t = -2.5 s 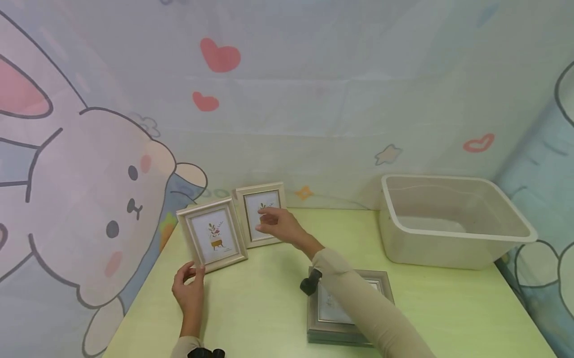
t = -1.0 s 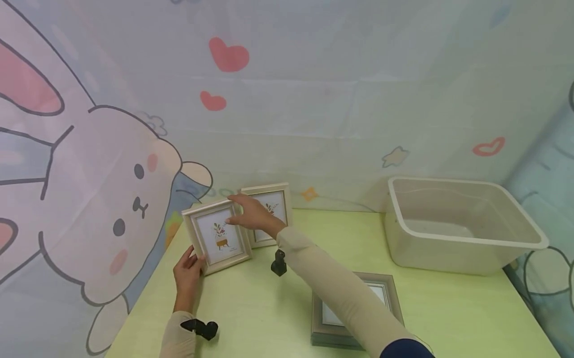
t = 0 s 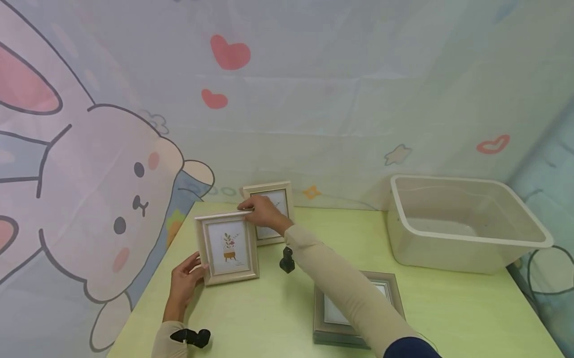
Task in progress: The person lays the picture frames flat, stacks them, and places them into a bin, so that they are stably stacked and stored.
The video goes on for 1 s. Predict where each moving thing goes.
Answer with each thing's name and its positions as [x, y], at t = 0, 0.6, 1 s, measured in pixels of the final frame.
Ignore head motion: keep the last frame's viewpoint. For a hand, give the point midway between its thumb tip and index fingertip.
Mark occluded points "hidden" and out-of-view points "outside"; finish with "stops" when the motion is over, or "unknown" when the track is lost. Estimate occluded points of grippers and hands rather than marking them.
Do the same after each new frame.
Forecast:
beige picture frame with white trim and plant print: [228, 248] [241, 247] hidden
right hand: [242, 210] [254, 210] unknown

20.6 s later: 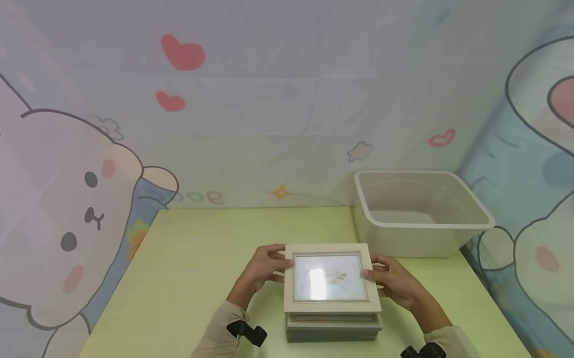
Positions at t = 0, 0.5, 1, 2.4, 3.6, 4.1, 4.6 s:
cream picture frame with gold trim and plant print: [330, 277] [331, 285] [332, 286] stops
left hand: [289, 249] [294, 257] [294, 259] [294, 254] [318, 287] stops
right hand: [353, 263] [355, 270] [354, 269] [360, 269] [436, 194] unknown

